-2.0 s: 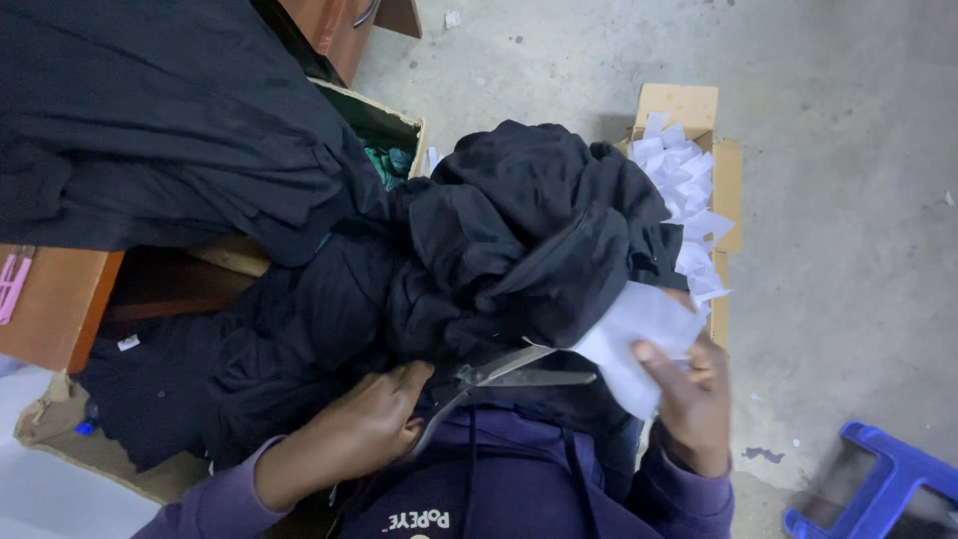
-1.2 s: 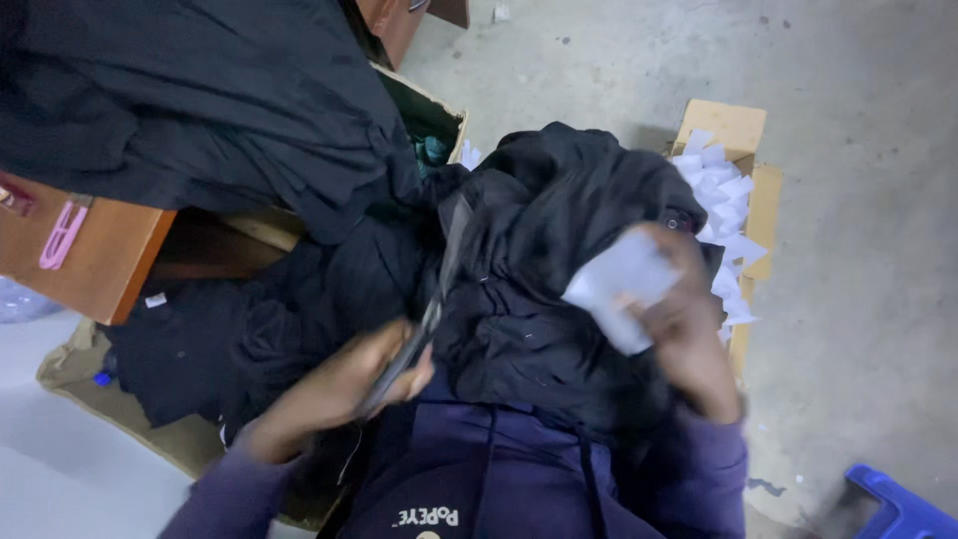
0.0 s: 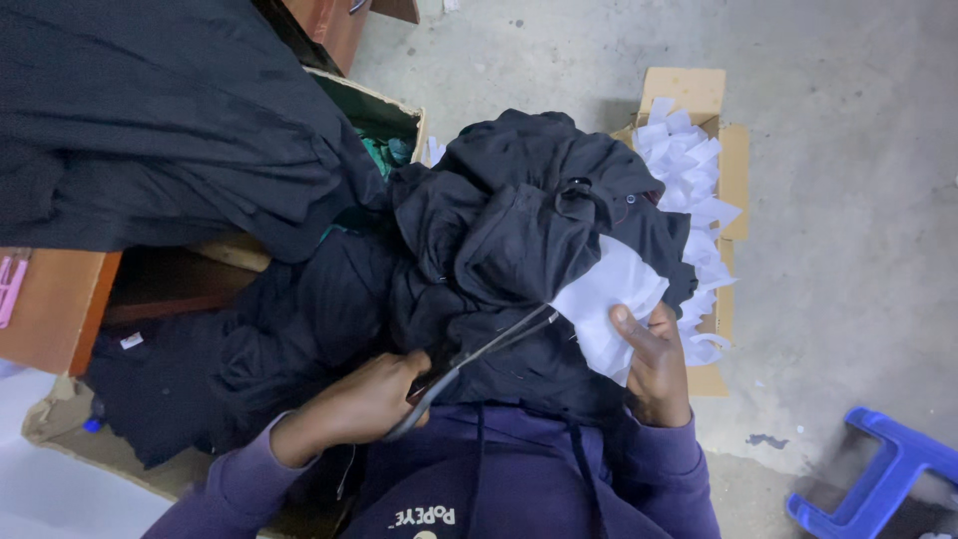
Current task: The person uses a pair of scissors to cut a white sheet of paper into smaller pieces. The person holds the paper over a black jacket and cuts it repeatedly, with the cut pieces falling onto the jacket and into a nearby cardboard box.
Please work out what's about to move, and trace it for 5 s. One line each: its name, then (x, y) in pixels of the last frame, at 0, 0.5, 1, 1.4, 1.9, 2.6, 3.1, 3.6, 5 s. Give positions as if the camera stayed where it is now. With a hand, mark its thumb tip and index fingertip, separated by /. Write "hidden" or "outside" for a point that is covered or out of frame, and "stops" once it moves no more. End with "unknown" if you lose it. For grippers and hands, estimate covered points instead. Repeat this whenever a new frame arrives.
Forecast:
large black-handled scissors: (455, 368) (483, 344) (492, 335) (477, 338) (476, 340) (475, 164) (371, 131) (370, 40) (262, 278)
black embroidered polo shirt: (516, 225) (510, 219) (509, 221) (507, 220) (504, 202) (539, 209) (506, 191) (520, 116) hidden
white backing paper sheet: (609, 304) (588, 326) (557, 342) (528, 340) (505, 336) (588, 351) (595, 255) hidden (790, 270)
left hand: (426, 417)/(418, 403) (450, 391)/(438, 379) (445, 392)/(443, 367) (437, 397)/(433, 369) (441, 396)/(429, 378) (493, 219)/(464, 201) (434, 220)/(408, 190) (431, 117)/(424, 115) (289, 308)/(266, 309)
right hand: (615, 316)/(606, 282) (585, 344)/(576, 328) (550, 372)/(549, 352) (518, 369)/(522, 374) (513, 379)/(490, 369) (591, 358)/(585, 341) (606, 251)/(587, 219) (601, 131)/(593, 125) (806, 246)/(799, 267)

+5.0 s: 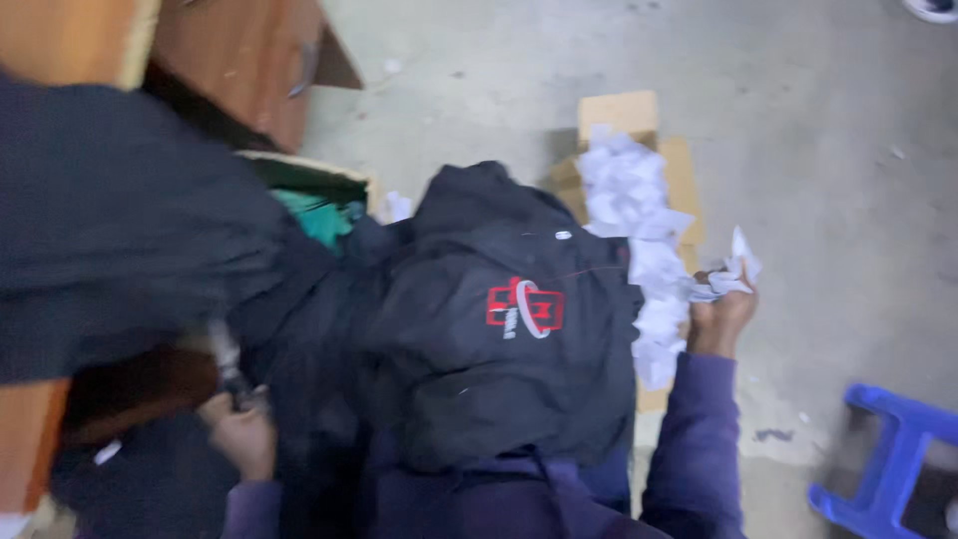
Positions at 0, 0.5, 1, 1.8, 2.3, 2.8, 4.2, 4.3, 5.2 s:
large black-handled scissors: (228, 367) (281, 326) (335, 331) (437, 339) (367, 355) (388, 345) (397, 279) (436, 298) (458, 416)
black embroidered polo shirt: (501, 314) (501, 314) (501, 314) (496, 315) (476, 302) (452, 314) (477, 269) (461, 266) (456, 287)
white backing paper sheet: hidden hidden hidden hidden (473, 351) (505, 391) (510, 312) (504, 310) (555, 307)
left hand: (258, 392)/(235, 397) (334, 354)/(315, 351) unknown
right hand: (739, 247)/(736, 269) (642, 284)/(645, 264) (616, 273)/(627, 274) (583, 329)/(588, 311) (502, 360)/(508, 357) (480, 305)/(496, 310) (545, 339)/(567, 322) (555, 331)/(584, 313) (579, 297)/(564, 296)

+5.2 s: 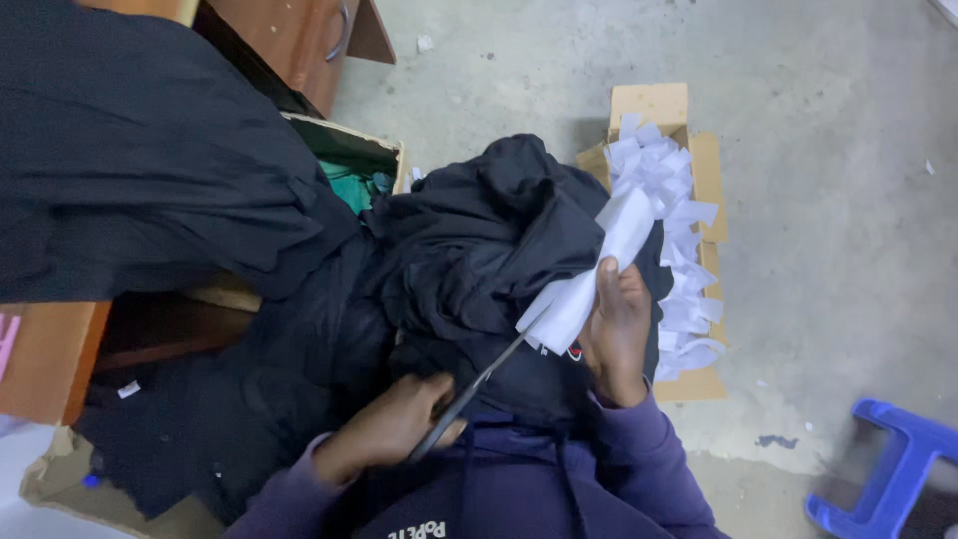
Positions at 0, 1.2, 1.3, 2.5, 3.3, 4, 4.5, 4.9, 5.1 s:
large black-handled scissors: (479, 380) (495, 380) (495, 382) (491, 347) (460, 384) (485, 357) (494, 346) (482, 344) (468, 358)
black embroidered polo shirt: (486, 255) (474, 258) (474, 259) (482, 251) (470, 269) (463, 270) (471, 269) stops
white backing paper sheet: (588, 277) (571, 287) (570, 288) (563, 304) (562, 285) (565, 301) (563, 311) (559, 329) (556, 329)
left hand: (463, 434)/(445, 422) (481, 441)/(469, 421) (483, 441)/(469, 422) (451, 405)/(449, 377) (448, 450)/(432, 420) (470, 422)/(452, 398) (480, 405)/(464, 374) (436, 398)/(436, 383) (414, 395)/(419, 382)
right hand: (614, 268)/(597, 268) (578, 311)/(563, 306) (577, 314)/(565, 302) (614, 291)/(567, 287) (560, 309)/(553, 284) (554, 336)/(550, 354) (552, 347)/(555, 364) (560, 347)/(564, 314) (595, 298)/(533, 319)

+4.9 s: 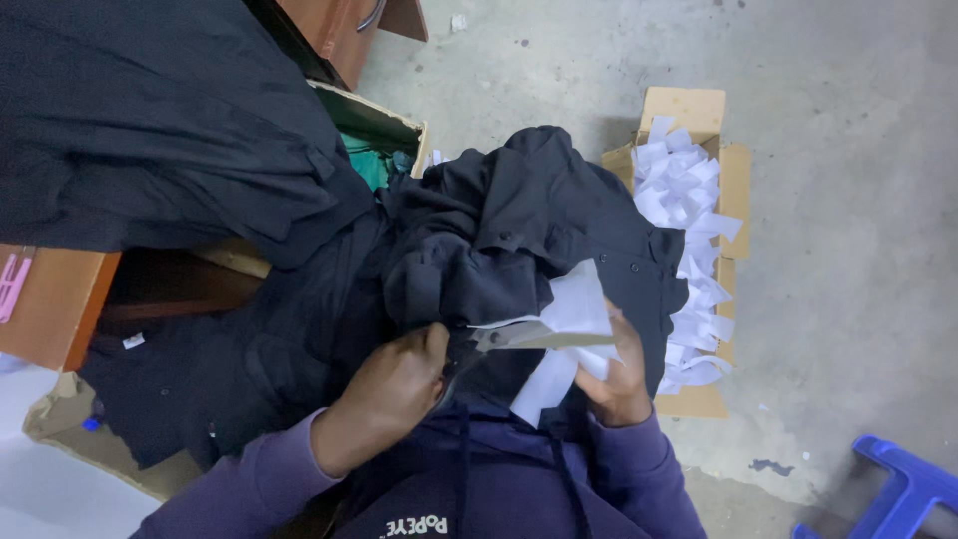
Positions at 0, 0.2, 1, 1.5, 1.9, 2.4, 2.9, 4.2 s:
large black-handled scissors: (488, 338) (473, 350) (486, 369) (504, 355) (496, 362) (491, 358) (466, 381) (451, 375)
black embroidered polo shirt: (486, 255) (483, 254) (494, 252) (496, 253) (490, 252) (487, 252) (489, 251) (520, 248)
white backing paper sheet: (569, 332) (566, 332) (616, 304) (607, 325) (585, 335) (560, 341) (563, 364) (602, 366)
left hand: (436, 387)/(438, 372) (415, 382)/(421, 370) (457, 423)/(452, 393) (457, 402)/(456, 382) (447, 422)/(447, 395) (446, 413)/(446, 393) (400, 410)/(417, 385) (402, 408)/(410, 389)
right hand: (567, 350)/(575, 317) (611, 305)/(544, 319) (586, 347)/(582, 339) (575, 369)/(571, 377) (531, 376)/(531, 368) (532, 372)/(531, 356) (559, 350)/(551, 340) (573, 378)/(578, 348)

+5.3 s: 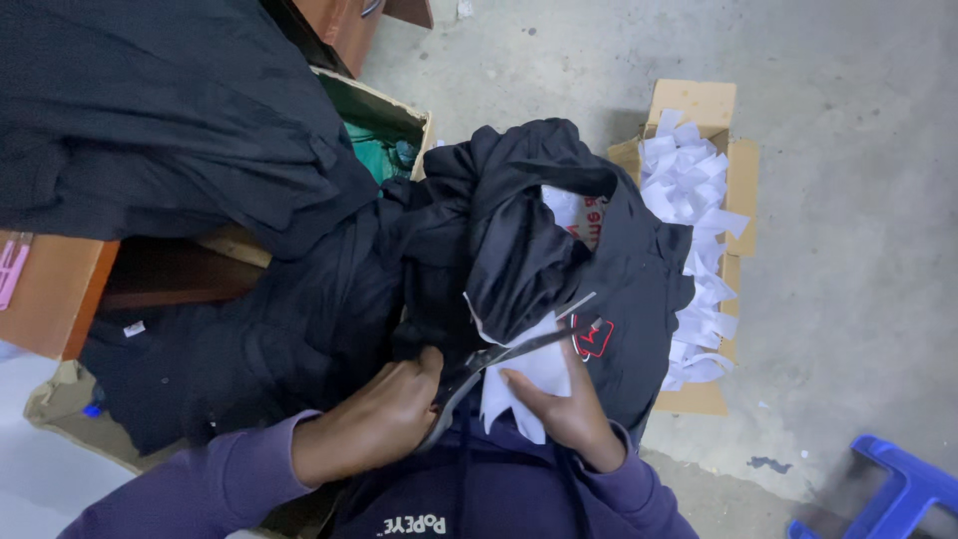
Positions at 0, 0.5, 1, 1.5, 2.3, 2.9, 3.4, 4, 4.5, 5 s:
large black-handled scissors: (479, 361) (482, 295) (634, 229) (155, 407) (318, 255) (509, 293) (433, 292) (359, 212) (457, 179) (502, 247)
black embroidered polo shirt: (509, 240) (500, 226) (510, 208) (287, 363) (275, 345) stops
white backing paper sheet: (527, 374) (501, 388) (510, 377) (513, 389) (740, 307) hidden hidden hidden hidden hidden
black embroidered polo shirt: (617, 322) (617, 322) (617, 322) (617, 322) (617, 322) (595, 269) (581, 287) (565, 272) (558, 266) (549, 269)
white backing paper sheet: hidden hidden hidden hidden hidden (643, 311) (548, 341) (489, 351) (477, 347) (542, 232)
left hand: (433, 410)/(437, 382) (484, 348)/(467, 318) (581, 253)/(586, 222) (162, 480)/(160, 436) (344, 270)/(314, 270) (523, 366)/(514, 338) (499, 378)/(492, 329) (417, 302)/(436, 280) (485, 244)/(467, 219) (522, 308)/(506, 269)
right hand: (508, 382)/(523, 341) (484, 387)/(486, 368) (498, 385)/(506, 365) (493, 394)/(485, 389) (718, 289)/(735, 278) (611, 355)/(610, 358) (524, 391)/(505, 378) (514, 320)/(497, 288) (528, 409)/(510, 390) (580, 272)/(592, 274)

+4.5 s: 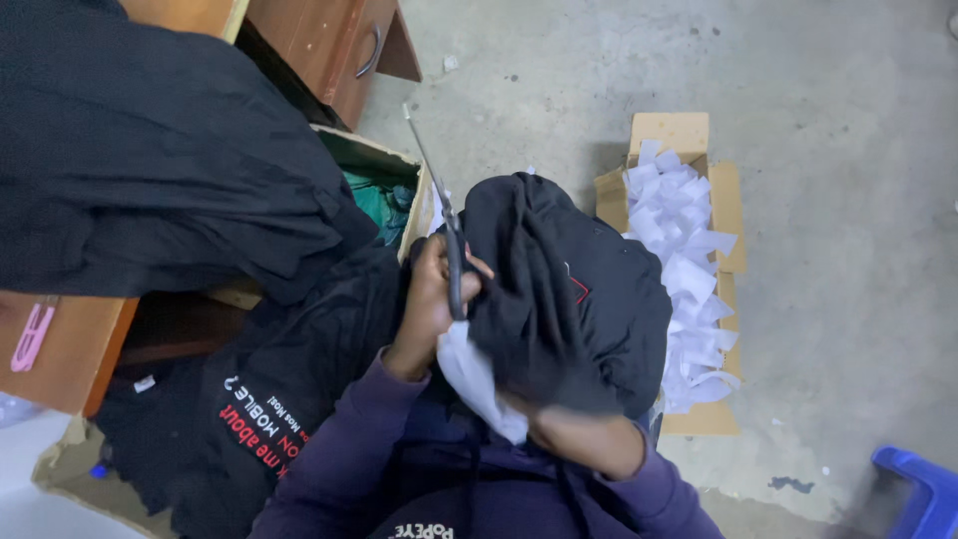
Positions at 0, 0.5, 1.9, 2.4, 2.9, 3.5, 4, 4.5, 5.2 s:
large black-handled scissors: (451, 225) (496, 285) (443, 326) (478, 228) (467, 217) (498, 422) (514, 388) (517, 377) (521, 366)
black embroidered polo shirt: (546, 299) (540, 304) (546, 305) (538, 309) (531, 310) (514, 295) (503, 299) (492, 291) (483, 290)
white backing paper sheet: (479, 382) (533, 268) (553, 305) (564, 286) (560, 303) (586, 254) (586, 263) (582, 262) (569, 272)
left hand: (481, 282)/(463, 260) (519, 341)/(501, 305) (493, 394)/(483, 383) (475, 244)/(510, 253) (517, 283)/(499, 253) (484, 482)/(462, 474) (508, 443)/(497, 428) (509, 444)/(491, 423) (517, 428)/(496, 407)
right hand: (532, 439)/(514, 422) (572, 303)/(583, 304) (599, 352)/(593, 349) (567, 340)/(562, 359) (557, 362)/(565, 368) (609, 251)/(582, 264) (602, 279)/(584, 264) (587, 295)/(580, 267) (562, 318)/(562, 291)

